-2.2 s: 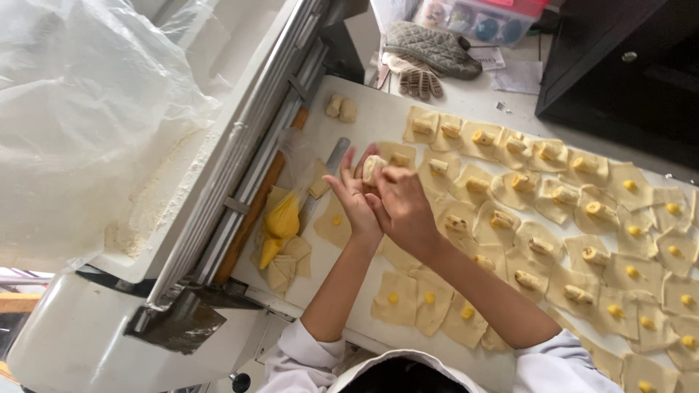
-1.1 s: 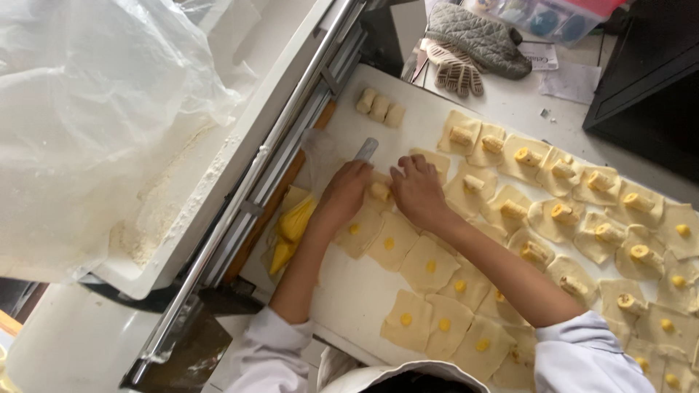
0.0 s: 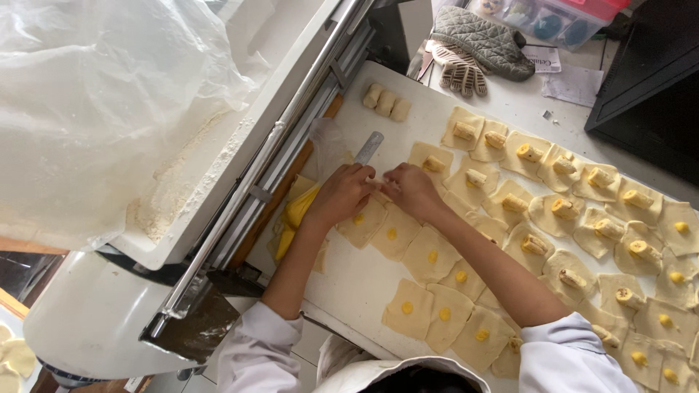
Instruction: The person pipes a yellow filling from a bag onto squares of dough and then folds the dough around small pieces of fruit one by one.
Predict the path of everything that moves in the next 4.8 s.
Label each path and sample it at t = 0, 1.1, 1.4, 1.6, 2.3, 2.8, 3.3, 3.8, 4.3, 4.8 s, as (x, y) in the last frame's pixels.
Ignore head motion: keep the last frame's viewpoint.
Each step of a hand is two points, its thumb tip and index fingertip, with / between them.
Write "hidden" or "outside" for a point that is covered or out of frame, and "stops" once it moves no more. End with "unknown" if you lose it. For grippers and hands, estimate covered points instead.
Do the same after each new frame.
dough square rolled around banana: (377, 188) (373, 181) (373, 180) (372, 185) (338, 227) (375, 282) (394, 282) (380, 292) (375, 292) (394, 300)
left hand: (368, 196)/(377, 188) (343, 173)/(371, 172) (357, 179)/(373, 179) (366, 186)/(374, 188) (328, 211)/(346, 203) (337, 243)/(383, 234) (420, 286)/(400, 236) (354, 244)/(391, 258) (347, 276)/(365, 254) (368, 271)/(392, 276)
right hand: (379, 188)/(385, 178) (374, 183)/(372, 163) (373, 186)/(372, 162) (365, 194)/(364, 171) (354, 263)/(345, 239) (388, 279)/(374, 260) (402, 258)/(390, 259) (376, 285)/(381, 281) (380, 299)/(367, 293) (399, 296)/(388, 267)

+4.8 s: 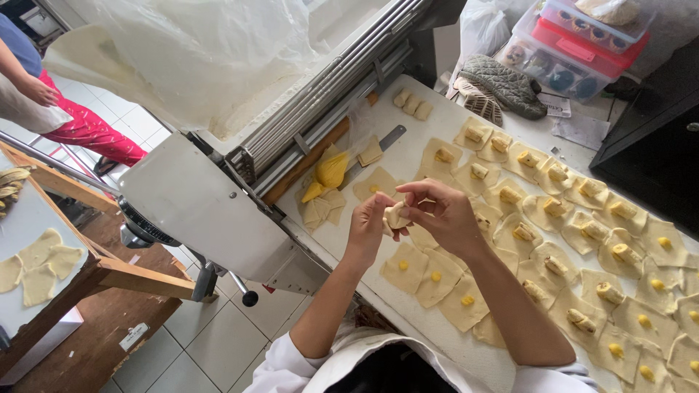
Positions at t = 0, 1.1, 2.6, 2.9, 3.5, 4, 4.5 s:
dough square rolled around banana: (398, 215) (434, 120) stops
dough square rolled around banana: (442, 156) (442, 156) (451, 151) (439, 155) (438, 130) (421, 180) (436, 188)
left hand: (379, 193)/(398, 209) (349, 168)/(353, 146) (439, 154)/(438, 146) (431, 167)/(437, 147) (421, 144)/(430, 141) (408, 166)/(430, 181) (436, 189)/(438, 203)
right hand: (402, 211)/(397, 188) (424, 122)/(440, 113) (442, 160)/(449, 154) (434, 170)/(439, 154) (430, 141)/(444, 122) (427, 175)/(427, 161) (433, 189)/(427, 181)

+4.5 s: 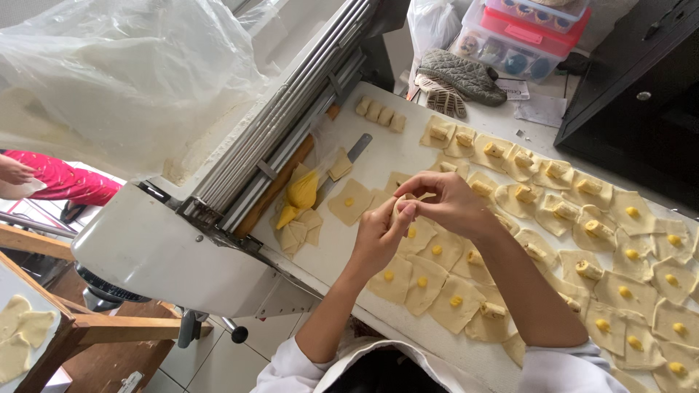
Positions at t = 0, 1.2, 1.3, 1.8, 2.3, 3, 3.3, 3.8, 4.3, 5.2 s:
dough square rolled around banana: (405, 204) (401, 212) (399, 216) (392, 220) (382, 204) (390, 174) (415, 127) (409, 125) stops
dough square rolled around banana: (438, 133) (438, 133) (438, 133) (438, 133) (438, 133) (438, 133) (438, 129) (438, 123) (443, 125) (451, 124)
left hand: (407, 203)/(411, 216) (392, 207)/(403, 207) (401, 211)/(405, 212) (403, 212)/(402, 221) (349, 196)/(387, 192) (351, 181)/(362, 165) (389, 155)/(384, 145) (423, 137)/(422, 130) (436, 132)/(436, 128) (448, 128)/(452, 105)
right hand: (403, 204)/(397, 196) (407, 217)/(405, 192) (406, 216)/(400, 195) (406, 206)/(404, 203) (386, 212)/(383, 205) (378, 187)/(395, 163) (411, 126)/(419, 111) (432, 132)/(438, 126) (443, 139)/(448, 129) (476, 97)/(475, 94)

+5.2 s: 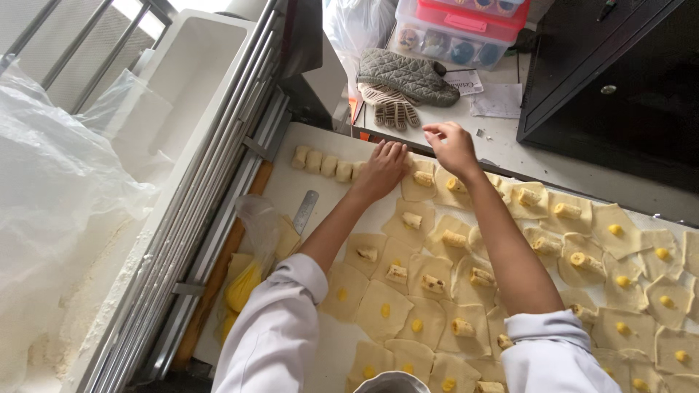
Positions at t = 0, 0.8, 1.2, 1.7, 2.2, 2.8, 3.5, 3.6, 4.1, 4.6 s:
dough square rolled around banana: (405, 162) (358, 236) (368, 347) (394, 354) (352, 352) (382, 362) (356, 343) (351, 333) (383, 181) (370, 170)
left hand: (403, 172)/(403, 146) (336, 202)/(365, 228) (345, 341)/(368, 314) (380, 354)/(399, 355) (330, 348)/(364, 318) (370, 365)/(387, 353) (328, 325)/(365, 317) (301, 319)/(355, 307) (358, 215)/(334, 176) (350, 191)/(359, 155)
right hand: (427, 136)/(426, 131) (395, 241)/(390, 222) (378, 336)/(371, 327) (390, 343)/(389, 329) (359, 384)/(356, 378) (390, 361)/(391, 347) (348, 382)/(350, 377) (345, 376)/(342, 366) (371, 188)/(384, 170) (363, 185)/(368, 159)

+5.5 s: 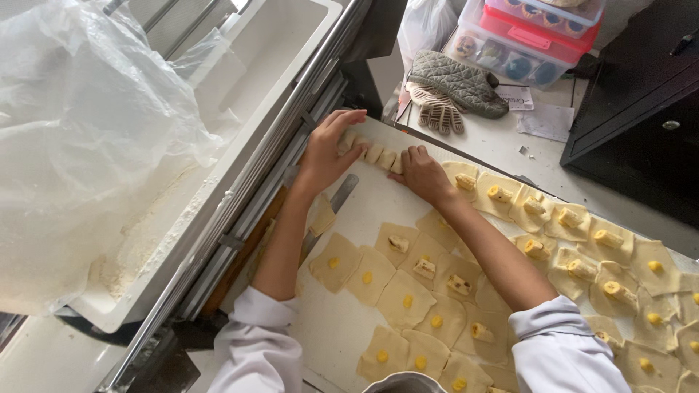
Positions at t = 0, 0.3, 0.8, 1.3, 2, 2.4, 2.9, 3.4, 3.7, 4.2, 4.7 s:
dough square rolled around banana: (398, 242) (398, 242) (398, 242) (399, 244) (394, 259) (393, 260) (388, 285) (387, 297) (365, 311) (394, 351) (398, 378)
left hand: (366, 146)/(364, 110) (358, 176)/(351, 140) (369, 248)/(371, 232) (392, 238)/(400, 233) (384, 272)/(387, 269) (360, 260)/(369, 250) (373, 282)/(390, 280) (366, 288)/(383, 289) (341, 304)/(374, 300) (377, 360)/(411, 353) (376, 374)/(417, 389)
right hand: (386, 178)/(409, 157) (364, 170)/(383, 139) (388, 218)/(396, 201) (403, 242)/(405, 236) (400, 267)/(403, 249) (392, 276)/(400, 253) (397, 288)/(387, 279) (385, 331)/(386, 319) (391, 342)/(388, 324) (391, 362)/(378, 337) outside/(386, 364)

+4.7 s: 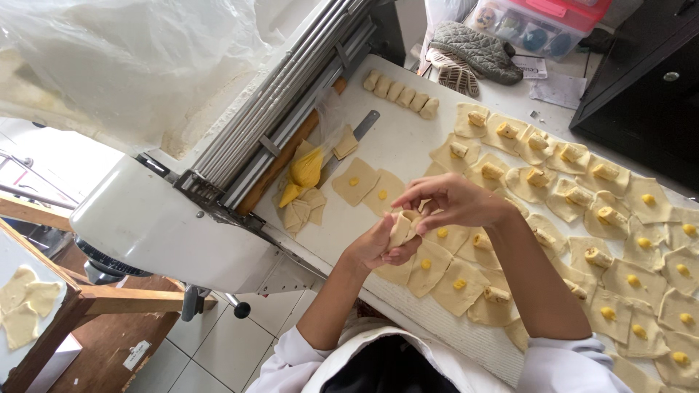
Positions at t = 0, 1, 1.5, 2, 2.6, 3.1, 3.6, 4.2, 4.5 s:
dough square rolled around banana: (404, 227) (390, 209) (406, 214) (410, 214) (413, 146) (443, 108) stops
left hand: (386, 209)/(420, 233) (376, 183)/(397, 197) (401, 202)/(408, 208) (396, 200)/(403, 213) (373, 165)/(377, 141) (424, 118)/(423, 104) (434, 148)/(439, 139) (451, 132)/(444, 125) (451, 132)/(441, 129)
right hand: (415, 226)/(395, 206) (393, 238)/(400, 210) (409, 229)/(410, 193) (421, 202)/(422, 194) (408, 150)/(419, 137) (443, 103)/(443, 95) (463, 157)/(466, 152) (447, 157)/(469, 148) (443, 148)/(471, 145)

